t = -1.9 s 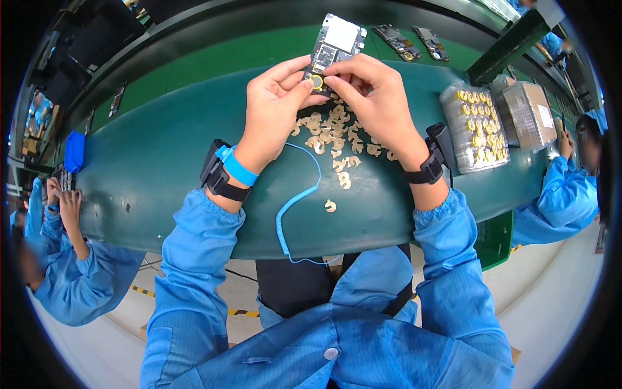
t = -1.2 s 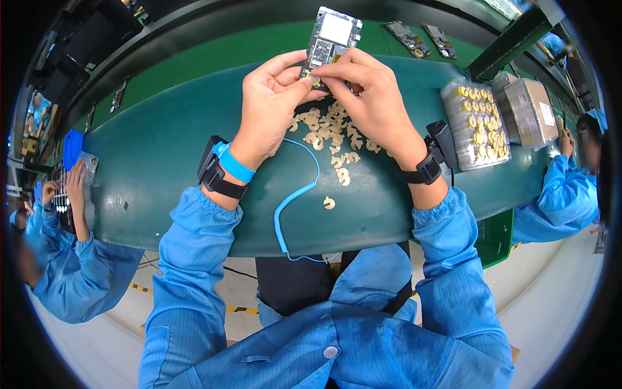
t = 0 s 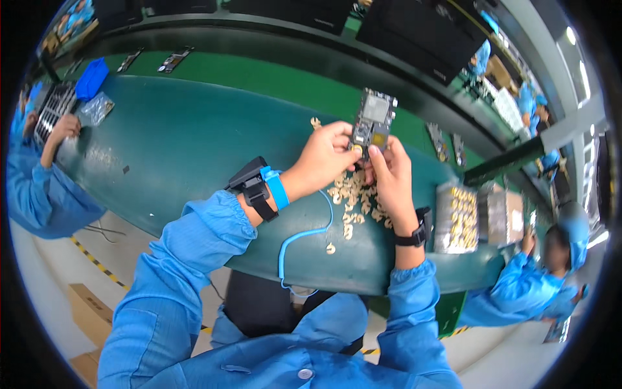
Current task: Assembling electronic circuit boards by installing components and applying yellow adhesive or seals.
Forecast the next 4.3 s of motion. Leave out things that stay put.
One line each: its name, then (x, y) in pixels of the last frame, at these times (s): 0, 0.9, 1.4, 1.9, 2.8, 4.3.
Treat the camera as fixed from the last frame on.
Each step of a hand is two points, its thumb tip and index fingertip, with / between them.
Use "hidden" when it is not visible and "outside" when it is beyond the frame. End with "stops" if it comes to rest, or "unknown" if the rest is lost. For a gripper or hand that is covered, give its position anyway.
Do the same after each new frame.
black circuit board with silver shield: (373, 122) (430, 128) stops
yellow-rimmed round component: (357, 150) (378, 111) stops
yellow-rimmed round component: hidden hidden hidden hidden (462, 226) (360, 143)
left hand: (362, 152)/(365, 137) (354, 146)/(357, 130) (336, 139)/(342, 132) (335, 136)/(339, 134) (338, 138)/(343, 136) (357, 143)/(362, 138)
right hand: (372, 148)/(371, 142) (410, 123)/(415, 112) (450, 219)/(466, 214) (456, 221)/(468, 219) (467, 225)/(468, 223) (372, 143)/(362, 143)

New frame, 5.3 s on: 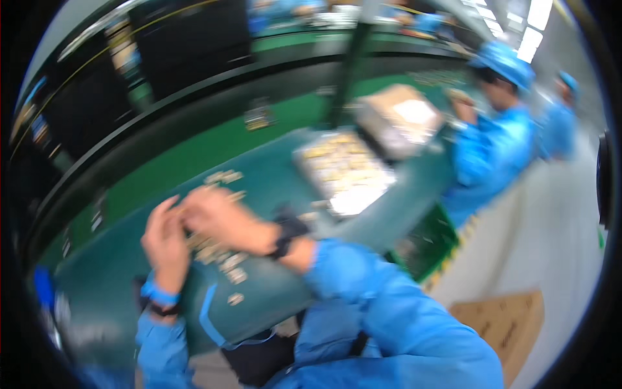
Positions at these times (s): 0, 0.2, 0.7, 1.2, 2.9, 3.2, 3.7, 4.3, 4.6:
black circuit board with silver shield: (98, 211) (98, 211) (98, 211) (98, 211) (134, 192) (116, 193) (113, 190) (141, 179) (158, 191)
yellow-rimmed round component: (169, 218) (167, 220) (171, 211) (180, 207) (191, 201) (177, 199) (170, 203) (176, 197) (166, 210)
left hand: (170, 218)/(168, 202) (157, 220)/(156, 206) (166, 217)/(171, 209) (170, 214)/(174, 208) (140, 199)/(134, 196) (111, 207)/(100, 204) (105, 201)/(106, 199) (130, 208)/(136, 197) (146, 224)/(151, 207)
right hand: (184, 221)/(188, 216) (173, 221)/(177, 218) (176, 215)/(185, 213) (194, 194)/(196, 192) (209, 195)/(210, 195) (178, 205)/(186, 202) (177, 206)/(185, 205) (181, 198)/(185, 198) (174, 210)/(177, 208)

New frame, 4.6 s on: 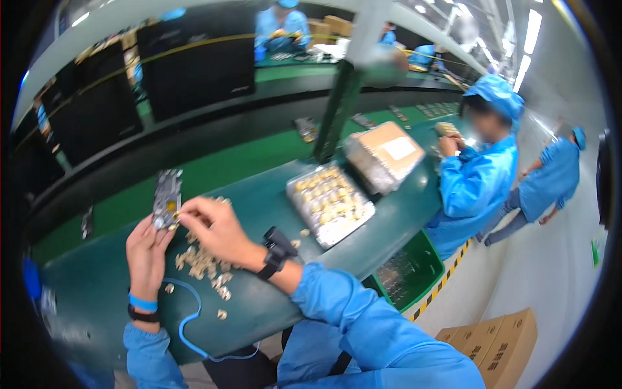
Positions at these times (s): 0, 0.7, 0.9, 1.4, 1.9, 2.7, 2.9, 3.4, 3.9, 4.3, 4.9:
black circuit board with silver shield: (167, 198) (186, 203) (188, 202) (188, 200) (185, 198) (188, 196) (185, 195) (179, 196) (169, 207) (173, 202) (174, 200)
yellow-rimmed round component: (177, 216) (184, 225) (185, 226) (185, 225) (181, 224) (175, 219) stops
left hand: (154, 226)/(161, 211) (181, 223)/(187, 209) (179, 223)/(187, 210) (179, 224)/(186, 211) (181, 224)/(182, 210) (159, 226)/(162, 213) (158, 222)/(162, 211) (176, 222)/(175, 206) stops
right hand: (185, 217)/(188, 216) (194, 222)/(198, 222) (194, 223)/(198, 224) (193, 222)/(198, 223) (190, 223)/(194, 224) (180, 236)/(184, 233) (180, 238)/(183, 232) (189, 228)/(185, 221) (186, 229)/(181, 222) (186, 229)/(180, 221) (189, 221)/(182, 214)

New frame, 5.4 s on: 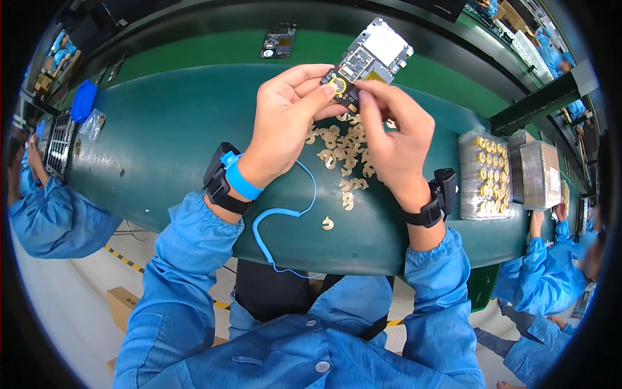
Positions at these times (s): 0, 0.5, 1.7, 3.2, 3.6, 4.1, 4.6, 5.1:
black circuit board with silver shield: (368, 63) (369, 60) (366, 66) (443, 69) stops
black circuit board with silver shield: (279, 41) (279, 41) (279, 41) (315, 32) (335, 39) (332, 47) (344, 51) (339, 58)
yellow-rimmed round component: (337, 86) (335, 86) (333, 88) (443, 80) stops
yellow-rimmed round component: hidden hidden hidden hidden hidden (494, 179) (506, 165) (364, 85)
left hand: (333, 85)/(339, 68) (337, 88)/(344, 74) (340, 94)/(342, 68) (307, 70)/(305, 66) (313, 72)/(315, 57) (301, 70)/(305, 53) (316, 77)/(327, 74) (334, 90)/(338, 86)
right hand: (366, 94)/(366, 83) (363, 95)/(369, 100) (359, 96)/(360, 102) (319, 47)/(335, 28) (456, 132)/(472, 117) (496, 180)/(500, 184) (508, 168)/(508, 166) (376, 83)/(365, 87)

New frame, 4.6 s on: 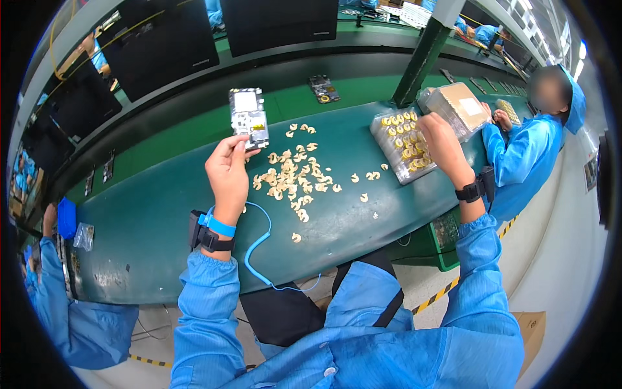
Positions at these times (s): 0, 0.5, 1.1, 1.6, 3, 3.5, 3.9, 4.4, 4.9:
black circuit board with silver shield: (249, 118) (257, 121) (262, 118) (267, 120) (272, 142) (269, 142) (273, 137) (271, 130) (278, 125)
yellow-rimmed round component: (419, 124) (274, 132) (264, 142) (262, 147) (262, 144) (259, 149) (262, 144) (268, 143) (264, 150)
left hand: (242, 140)/(249, 135) (257, 144)/(259, 140) (257, 144)/(257, 140) (259, 148)/(260, 143) (255, 147)/(261, 147) (255, 147)/(263, 149) (258, 148)/(264, 147) (251, 144)/(252, 127) (256, 145)/(262, 134)
right hand: (422, 126)/(421, 125) (281, 126)/(276, 132) (272, 146)/(270, 141) (272, 151)/(271, 147) (272, 149)/(271, 140) (274, 151)/(270, 144) (272, 144)/(270, 138) (275, 141)/(275, 141) (271, 149)/(274, 147)

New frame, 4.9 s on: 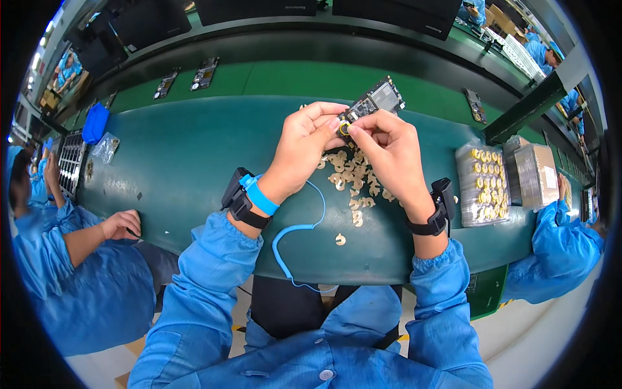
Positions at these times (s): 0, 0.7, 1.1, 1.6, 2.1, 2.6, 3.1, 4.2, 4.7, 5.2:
black circuit board with silver shield: (370, 107) (373, 103) (374, 105) (373, 106) (373, 110) (368, 109) (368, 104) (358, 92) (364, 93) (395, 95)
yellow-rimmed round component: (344, 128) (347, 126) (347, 126) (345, 127) (345, 130) (342, 126) (341, 127) (332, 113) (337, 113) (372, 108)
left hand: (339, 119)/(348, 110) (343, 120)/(350, 108) (345, 124)/(352, 108) (345, 126)/(351, 109) (344, 128)/(351, 112) (340, 124)/(345, 110) (341, 124)/(344, 108) (327, 111)/(331, 95) (332, 113)/(335, 93) (433, 308)/(436, 286)
right hand: (354, 130)/(356, 129) (354, 127)/(359, 129) (355, 129)/(357, 130) (354, 129)/(357, 131) (354, 131)/(357, 133) (353, 130)/(356, 128) (356, 132)/(353, 125) (353, 132)/(351, 119) (358, 116)/(363, 129) (395, 108)/(394, 118)

